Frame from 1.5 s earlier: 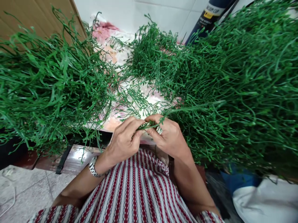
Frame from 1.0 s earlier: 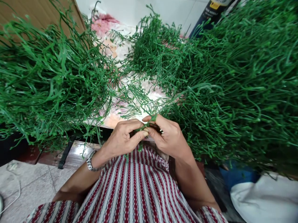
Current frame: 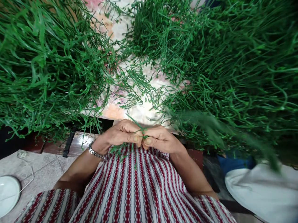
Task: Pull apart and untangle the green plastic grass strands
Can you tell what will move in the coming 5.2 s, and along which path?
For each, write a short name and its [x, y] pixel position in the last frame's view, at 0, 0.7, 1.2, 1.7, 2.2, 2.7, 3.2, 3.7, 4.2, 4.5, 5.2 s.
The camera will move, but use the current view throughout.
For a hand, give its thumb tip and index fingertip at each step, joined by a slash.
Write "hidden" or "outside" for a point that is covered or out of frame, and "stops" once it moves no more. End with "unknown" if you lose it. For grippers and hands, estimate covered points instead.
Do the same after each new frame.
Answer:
long green plastic grass stem: [156, 126] [137, 97] [135, 102] [148, 102] [146, 100] [138, 98] [145, 100] [127, 99] [133, 101] [130, 104] [136, 90]
left hand: [141, 139]/[139, 147] [144, 113]/[153, 111] [145, 117]/[148, 116] [146, 119]/[138, 123] [144, 117]/[139, 121] [141, 116]/[139, 118] [145, 119]/[143, 118] [139, 115]/[137, 116] [139, 115]/[137, 118] [137, 121]/[137, 124] [141, 104]/[140, 106]
right hand: [144, 141]/[145, 148] [138, 121]/[141, 112] [149, 122]/[148, 125] [141, 126]/[148, 126] [145, 124]/[149, 129] [144, 124]/[144, 131] [146, 123]/[148, 129] [145, 122]/[147, 128] [145, 127]/[148, 132] [148, 130]/[147, 134] [162, 112]/[158, 113]

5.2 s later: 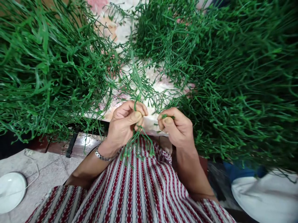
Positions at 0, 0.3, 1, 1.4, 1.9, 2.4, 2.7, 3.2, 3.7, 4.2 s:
long green plastic grass stem: [138, 97] [145, 102] [136, 104] [139, 107] [152, 130] [141, 102] [137, 88] [129, 71] [143, 82] [143, 88]
left hand: [142, 111]/[142, 113] [148, 113]/[145, 115] [143, 110]/[138, 113] [146, 115]/[140, 118] [149, 135]/[141, 137] [145, 111]/[140, 111] [148, 98]/[140, 102] [130, 74]/[140, 81] [150, 80]/[159, 80] [152, 90]/[162, 97]
right hand: [164, 119]/[160, 120] [135, 131]/[149, 128] [145, 137]/[142, 138] [144, 140]/[143, 142] [152, 147]/[153, 153] [166, 129]/[161, 131] [145, 139]/[148, 116] [150, 132]/[151, 118] [149, 128]/[152, 126] [151, 128]/[152, 119]

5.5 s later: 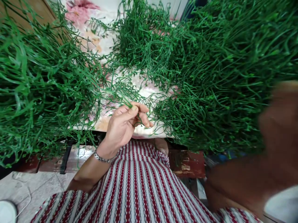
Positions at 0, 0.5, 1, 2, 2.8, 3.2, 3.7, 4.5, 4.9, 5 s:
long green plastic grass stem: [127, 103] [125, 105] [125, 109] hidden hidden hidden hidden hidden hidden hidden
tangle of thin green plastic grass strands: [130, 96] [130, 96] [130, 96] [130, 96] [123, 95] [129, 97] [154, 97] [136, 110] [132, 110] [134, 107]
left hand: [139, 106]/[147, 110] [139, 111]/[144, 116] [136, 114]/[142, 120] [68, 87]/[61, 68] [97, 105]/[108, 102] [115, 105]/[121, 99] [116, 103]/[118, 94] [132, 111]/[130, 113] [127, 112]/[126, 117] [128, 112]/[126, 117]

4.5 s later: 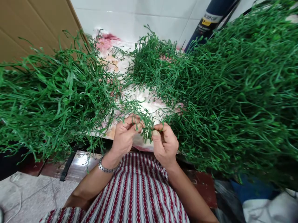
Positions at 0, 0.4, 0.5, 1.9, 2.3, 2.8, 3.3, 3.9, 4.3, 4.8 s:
tangle of thin green plastic grass strands: [143, 123] [140, 122] [142, 120] [144, 136] [142, 137] [140, 129] [148, 127] [144, 135] [145, 139] [146, 140]
left hand: [143, 124]/[141, 126] [139, 124]/[137, 129] [139, 124]/[137, 128] [133, 130]/[135, 126] [131, 127]/[131, 126] [118, 119]/[115, 119] [134, 121]/[133, 121] [138, 131]/[139, 133] [139, 129]/[142, 133] [145, 129]/[146, 133]
right hand: [154, 133]/[153, 130] [150, 135]/[148, 133] [146, 137]/[143, 134] [154, 124]/[151, 122] [146, 128]/[146, 121] [159, 118]/[154, 111] [152, 130]/[147, 110] [139, 135]/[140, 130] [144, 134]/[144, 133] [149, 134]/[150, 136]

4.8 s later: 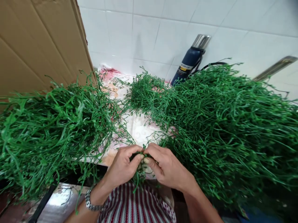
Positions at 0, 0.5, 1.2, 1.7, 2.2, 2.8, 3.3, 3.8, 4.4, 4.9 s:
tangle of thin green plastic grass strands: [141, 166] [141, 169] [139, 171] [136, 185] [138, 191] [154, 163] [148, 158] [148, 163] [147, 166] [146, 165]
left hand: [142, 154]/[142, 159] [141, 160]/[141, 167] [139, 159]/[139, 166] [142, 164]/[140, 170] [143, 176]/[139, 187] [144, 146]/[143, 143] [146, 146]/[141, 133] [142, 152]/[140, 151] [145, 159]/[143, 161] [144, 158]/[145, 160]
right hand: [146, 159]/[146, 161] [147, 162]/[152, 169] [146, 160]/[147, 167] [145, 170]/[147, 177] [146, 178]/[151, 184] [173, 157]/[168, 157] [150, 152]/[152, 157] [151, 158]/[151, 152] [151, 159]/[147, 154] [144, 162]/[145, 156]

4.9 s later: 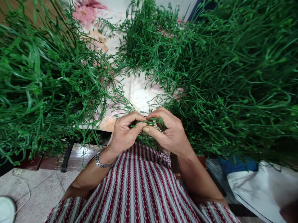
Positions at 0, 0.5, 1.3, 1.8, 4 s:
tangle of thin green plastic grass strands: [148, 130] [147, 132] [143, 145] [132, 155] [142, 124]
left hand: [146, 123]/[146, 125] [145, 122]/[146, 127] [147, 129]/[142, 135] [136, 133]/[133, 139] [137, 108]/[137, 110]
right hand: [146, 127]/[147, 120] [146, 130]/[149, 124] [148, 132]/[156, 139] unknown

